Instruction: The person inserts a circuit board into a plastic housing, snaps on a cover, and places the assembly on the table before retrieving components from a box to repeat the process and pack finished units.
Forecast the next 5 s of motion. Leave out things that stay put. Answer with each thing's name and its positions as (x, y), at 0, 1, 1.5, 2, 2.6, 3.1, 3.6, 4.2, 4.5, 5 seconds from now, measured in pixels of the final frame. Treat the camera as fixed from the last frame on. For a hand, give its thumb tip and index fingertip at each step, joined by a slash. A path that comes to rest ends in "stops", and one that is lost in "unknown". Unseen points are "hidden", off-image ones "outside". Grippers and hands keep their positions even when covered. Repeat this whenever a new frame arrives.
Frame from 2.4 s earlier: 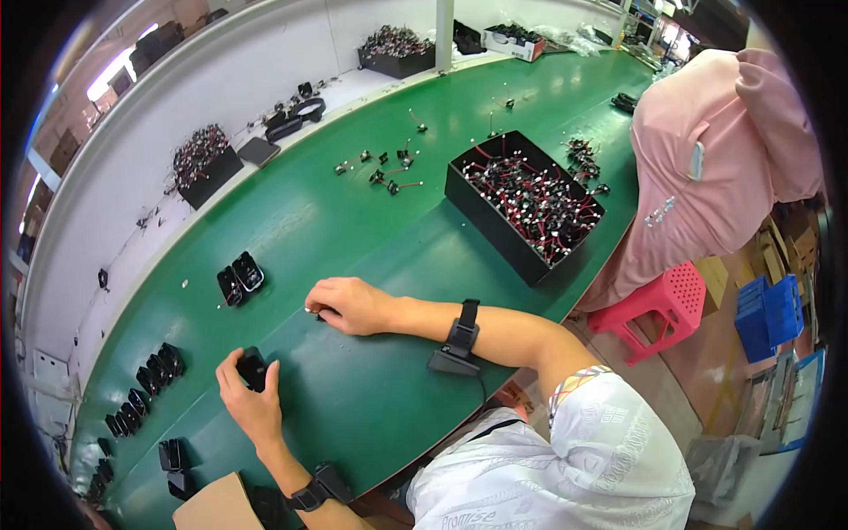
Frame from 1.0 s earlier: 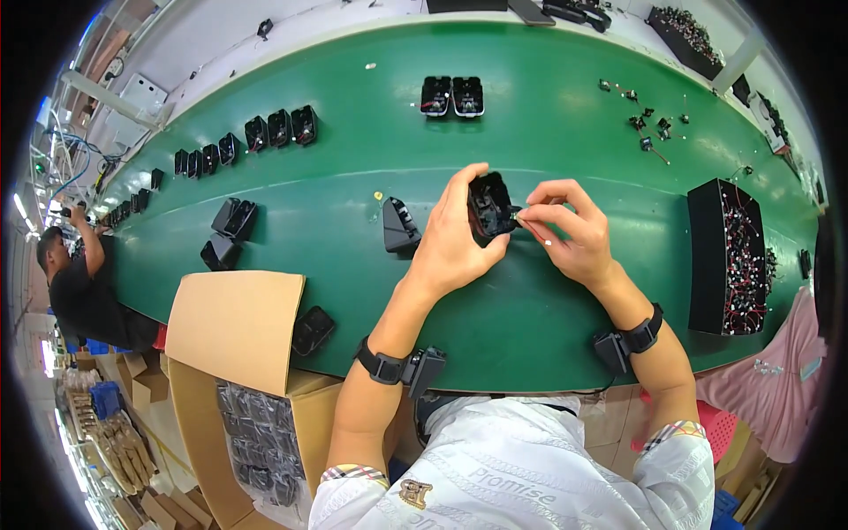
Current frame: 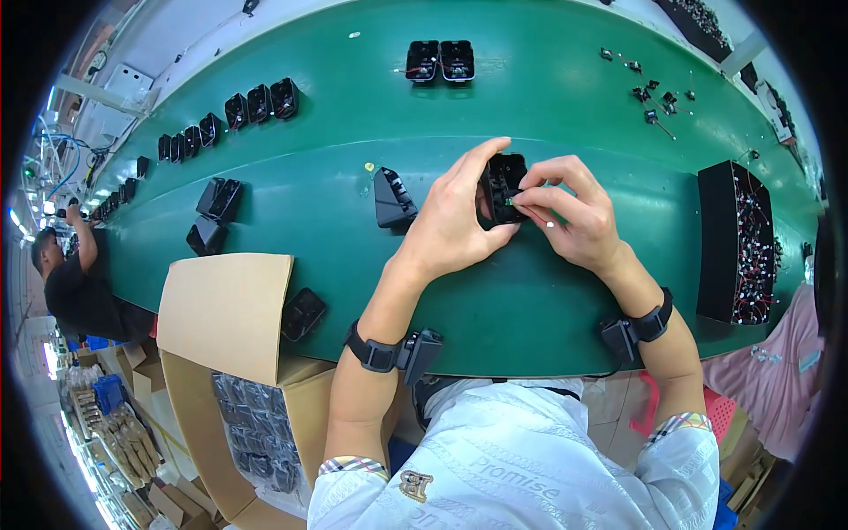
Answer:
black plastic housing: (504, 188) (513, 175) (478, 175) (470, 217) (477, 224) (434, 224) (454, 48) (430, 55) stops
black plastic housing: (392, 199) (392, 199) (392, 199) (392, 199) (392, 199) (392, 199) (392, 199) (402, 176) (459, 169) (477, 165)
small wired circuit board: hidden hidden hidden hidden hidden hidden hidden (578, 51) (540, 63) (488, 176)
left hand: (513, 228)/(503, 142) (528, 220)/(504, 146) (534, 212)/(502, 142) (528, 222)/(524, 166) (530, 229)/(526, 179) (540, 222)/(521, 147) (427, 166)/(379, 124) (416, 206)/(392, 149) (471, 198)/(447, 136) (507, 207)/(475, 123)
right hand: (527, 208)/(525, 201) (530, 193)/(524, 186) (549, 197)/(522, 180) (547, 195)/(513, 186) (541, 198)/(511, 186) (542, 180)/(517, 180) (483, 86)/(497, 69) (582, 56)/(580, 48) (548, 68)/(547, 64) (511, 180)/(513, 168)

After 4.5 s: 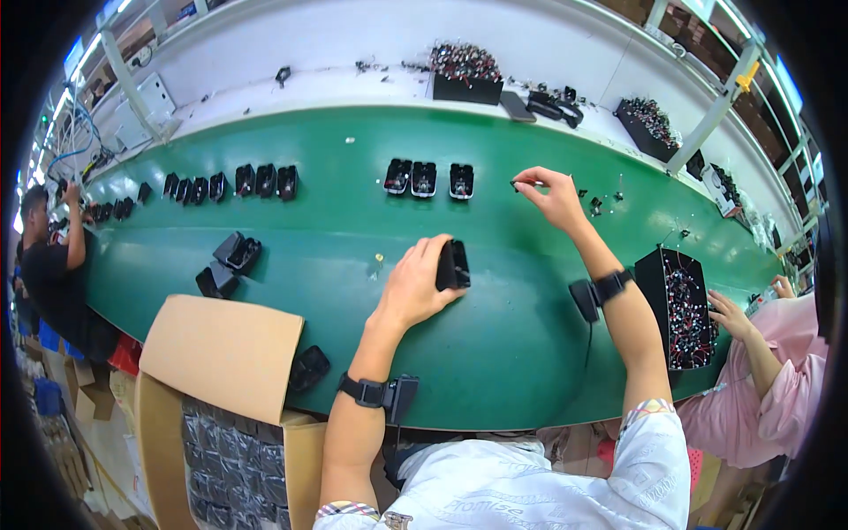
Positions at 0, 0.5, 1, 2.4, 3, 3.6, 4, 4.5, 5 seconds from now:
black plastic housing: (453, 265) (473, 261) (474, 253) (497, 267) (483, 270) (482, 223) (469, 178) (459, 184) (459, 184)
black plastic housing: (245, 254) (245, 254) (245, 254) (245, 254) (245, 254) (245, 254) (245, 254) (245, 253) (269, 209)
small wired circuit board: (515, 185) (476, 271) (494, 265) hidden hidden hidden hidden hidden hidden
left hand: (456, 289)/(443, 240) (486, 294)/(469, 232) (432, 244)/(486, 250) (462, 243)/(494, 265) (473, 245)/(491, 294) (455, 247)/(452, 276) (441, 249)/(432, 259) (285, 243)/(252, 234) (295, 237)/(265, 225)
right hand: (521, 190)/(520, 186) (492, 274)/(495, 265) (503, 271)/(506, 262) (498, 299)/(498, 282) (515, 283)/(509, 287) (480, 242)/(491, 236) (461, 201)/(470, 187) (526, 179)/(535, 161) (564, 190)/(565, 186)

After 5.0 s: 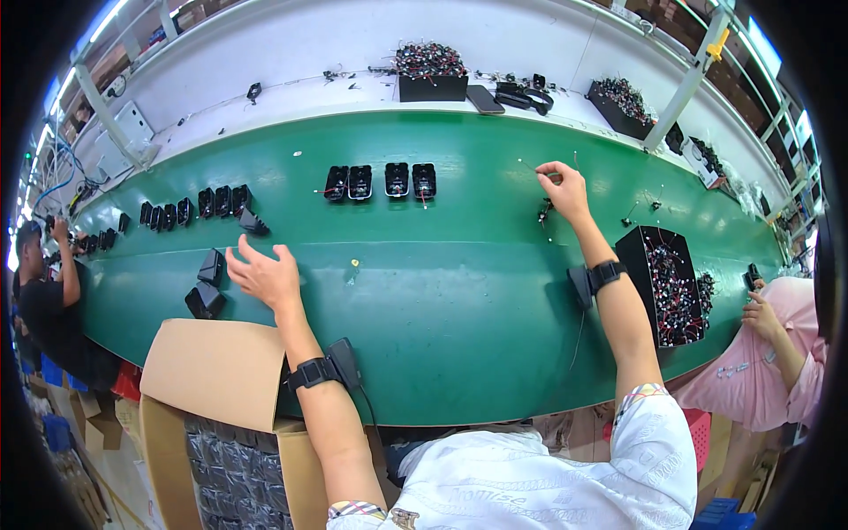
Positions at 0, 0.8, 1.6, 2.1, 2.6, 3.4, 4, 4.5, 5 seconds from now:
black plastic housing: (253, 223) (265, 229) (461, 262) (467, 265) (455, 259) (434, 252) (437, 253) (451, 273) (458, 284)
small wired circuit board: (554, 178) (468, 269) (471, 262) (468, 269) (475, 266) (468, 264) (462, 270) (459, 285) (456, 294)
left hand: (279, 248)/(250, 239) (284, 229)/(256, 220) (463, 287)/(456, 237) (467, 286)/(457, 247) (449, 277)/(443, 244) (424, 264)/(425, 239) (425, 265)/(429, 237) (434, 279)/(454, 250) (437, 287)/(459, 261)
right hand: (540, 180)/(541, 176) (472, 268)/(471, 261) (482, 268)/(479, 260) (482, 270)/(482, 265) (487, 267)/(485, 261) (492, 261)/(486, 248) (471, 270)/(465, 257) (474, 283)/(470, 275) (472, 296)/(464, 283)

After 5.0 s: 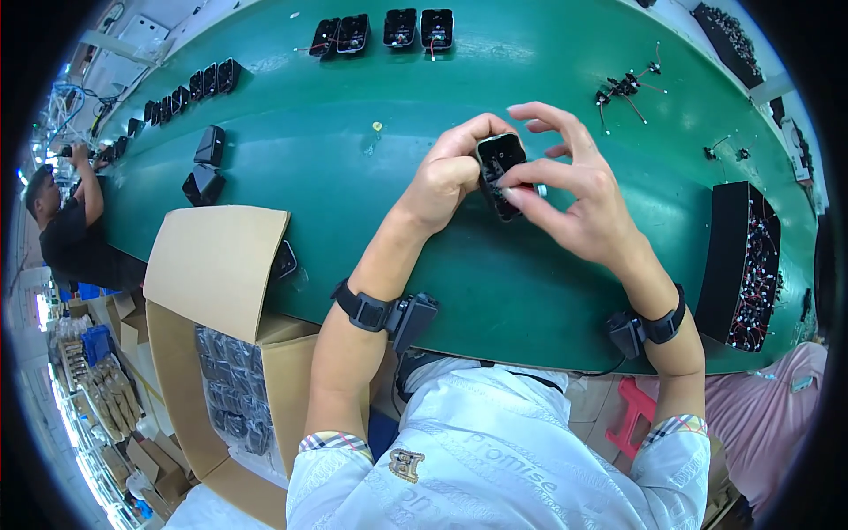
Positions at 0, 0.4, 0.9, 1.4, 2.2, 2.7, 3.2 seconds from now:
black plastic housing: (505, 175) (513, 173) (530, 153) (517, 141) (519, 145) (512, 137) (452, 25)
left hand: (474, 174)/(512, 140) (479, 180)/(523, 132) (504, 125)/(534, 140) (494, 118)/(528, 136) (493, 115)/(525, 142) (494, 113)/(514, 115) (464, 97)/(457, 95)
right hand: (523, 195)/(514, 174) (527, 214)/(523, 189) (562, 178)/(548, 178) (547, 171)/(524, 147) (545, 166)/(540, 119) (545, 169)/(544, 112) (474, 49)/(458, 27)

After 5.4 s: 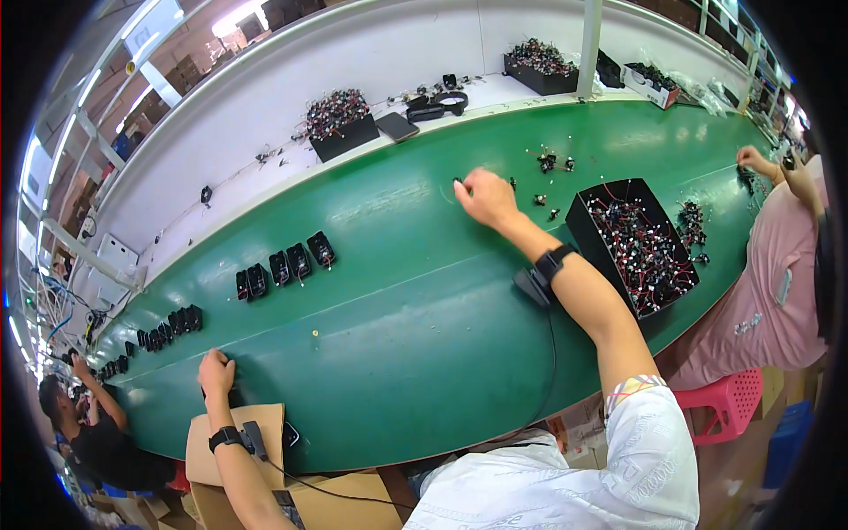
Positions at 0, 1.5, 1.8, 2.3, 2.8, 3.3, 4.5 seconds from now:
black plastic housing: (223, 360) (415, 307) (417, 300) (414, 298) (403, 297) (403, 291) (402, 288)
small wired circuit board: (458, 183) (442, 270) (440, 270) (420, 279) (410, 283) stops
left hand: (230, 362)/(219, 354) (430, 315)/(410, 289) (432, 314)/(407, 281) (430, 308)/(406, 277) (417, 297)/(405, 286) (414, 290)/(411, 273) (431, 315)/(404, 257)
right hand: (465, 188)/(476, 189) (434, 275)/(437, 269) (433, 276)/(436, 270) (424, 286)/(429, 282) (417, 287)/(422, 284) (424, 282)/(417, 272) (424, 283)/(420, 278)

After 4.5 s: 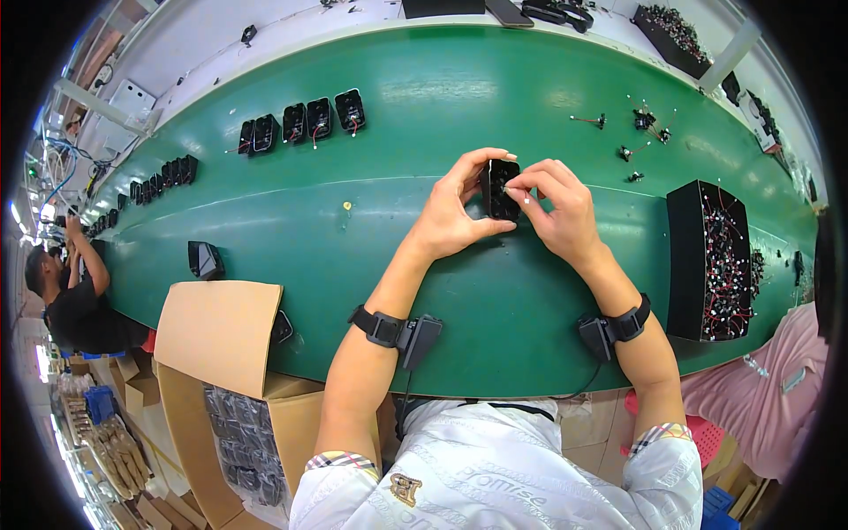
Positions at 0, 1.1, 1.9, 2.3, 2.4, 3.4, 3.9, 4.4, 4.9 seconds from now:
black plastic housing: (501, 189) (504, 184) (510, 185) (517, 201) (515, 198) (514, 191) (516, 187) (517, 186) (519, 193)
small wired circuit board: (505, 189) (505, 197) (512, 189) (518, 203) stops
left hand: (514, 232)/(503, 153) (518, 224)/(504, 144) (524, 226)/(508, 148) (523, 236)/(530, 168) (523, 236)/(529, 167) (528, 232)/(522, 155) (529, 229)/(517, 149) (528, 228)/(520, 148) (528, 234)/(528, 159)
right hand: (517, 192)/(517, 184) (519, 199)/(520, 191) (530, 193)/(533, 192) (528, 206)/(522, 192) (531, 203)/(525, 192) (534, 205)/(533, 196) (530, 203)/(533, 196) stops

